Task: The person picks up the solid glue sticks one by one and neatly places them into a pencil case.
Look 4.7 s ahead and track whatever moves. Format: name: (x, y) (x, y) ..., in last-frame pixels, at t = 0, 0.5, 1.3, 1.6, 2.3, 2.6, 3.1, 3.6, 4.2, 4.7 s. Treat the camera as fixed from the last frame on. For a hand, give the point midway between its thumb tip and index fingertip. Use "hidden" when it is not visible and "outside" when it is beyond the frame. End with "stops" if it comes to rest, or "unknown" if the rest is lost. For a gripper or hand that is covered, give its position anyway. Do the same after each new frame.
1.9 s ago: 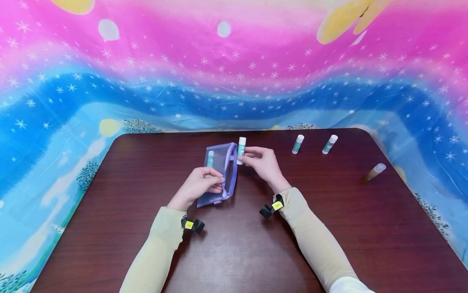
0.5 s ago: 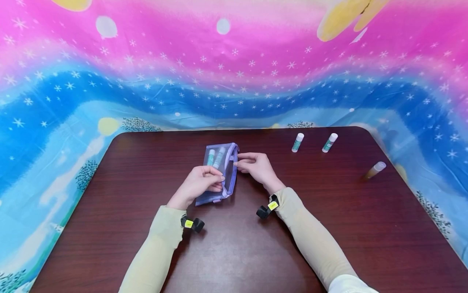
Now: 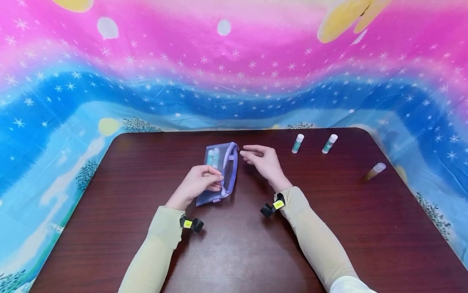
right hand: (245, 150) (253, 141) (272, 129) (281, 125) (299, 121) (305, 121) (308, 125) (306, 131) (303, 138) (300, 142)

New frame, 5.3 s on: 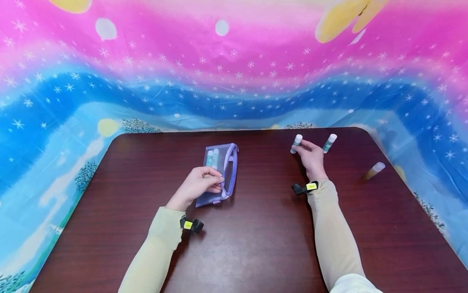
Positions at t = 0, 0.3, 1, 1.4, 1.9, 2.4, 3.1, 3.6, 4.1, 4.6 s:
green and white glue stick: (296, 144) (296, 144) (297, 141) (297, 141) (296, 140) (295, 140) (293, 139) (292, 137) (291, 133) (289, 130)
right hand: (298, 143) (299, 142) (299, 140) (299, 139) (298, 139) (298, 138) (296, 137) (295, 135) (294, 132) (292, 128)

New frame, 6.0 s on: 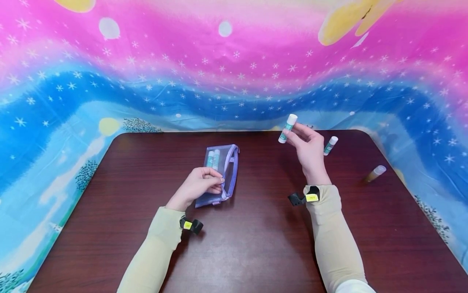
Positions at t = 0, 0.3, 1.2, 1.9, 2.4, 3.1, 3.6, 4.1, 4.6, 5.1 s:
green and white glue stick: (287, 129) (284, 129) (271, 134) (260, 140) (250, 147) (243, 156) (240, 161) (234, 162) (221, 162) (221, 162)
right hand: (290, 127) (287, 128) (274, 132) (262, 139) (252, 146) (245, 154) (242, 158) stops

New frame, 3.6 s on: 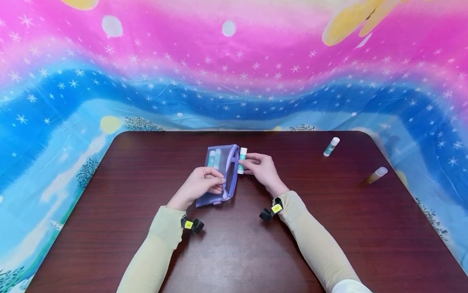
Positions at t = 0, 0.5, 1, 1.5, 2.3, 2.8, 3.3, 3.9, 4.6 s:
green and white glue stick: (242, 161) (236, 162) (223, 162) stops
right hand: (243, 158) (241, 161) (241, 160) (242, 158) (249, 150) (255, 145) (263, 139) (276, 132) (290, 126)

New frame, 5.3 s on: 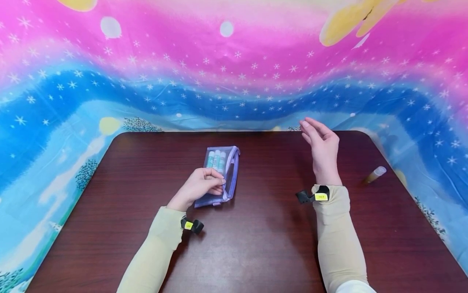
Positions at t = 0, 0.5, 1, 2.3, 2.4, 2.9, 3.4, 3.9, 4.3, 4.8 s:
right hand: (308, 121) (325, 119) (344, 120) (341, 137) (340, 138) (336, 141) (334, 143) (332, 145) stops

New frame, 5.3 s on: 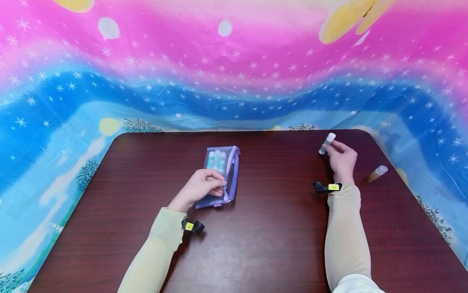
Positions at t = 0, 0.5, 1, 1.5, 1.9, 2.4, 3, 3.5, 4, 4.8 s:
green and white glue stick: (327, 143) (326, 141) (325, 139) (324, 136) (324, 134) (325, 131) (320, 129) (318, 126) (314, 125) (309, 124)
right hand: (331, 142) (330, 139) (329, 137) (327, 134) (327, 132) (327, 129) (324, 126) (321, 124) (317, 124) (311, 123)

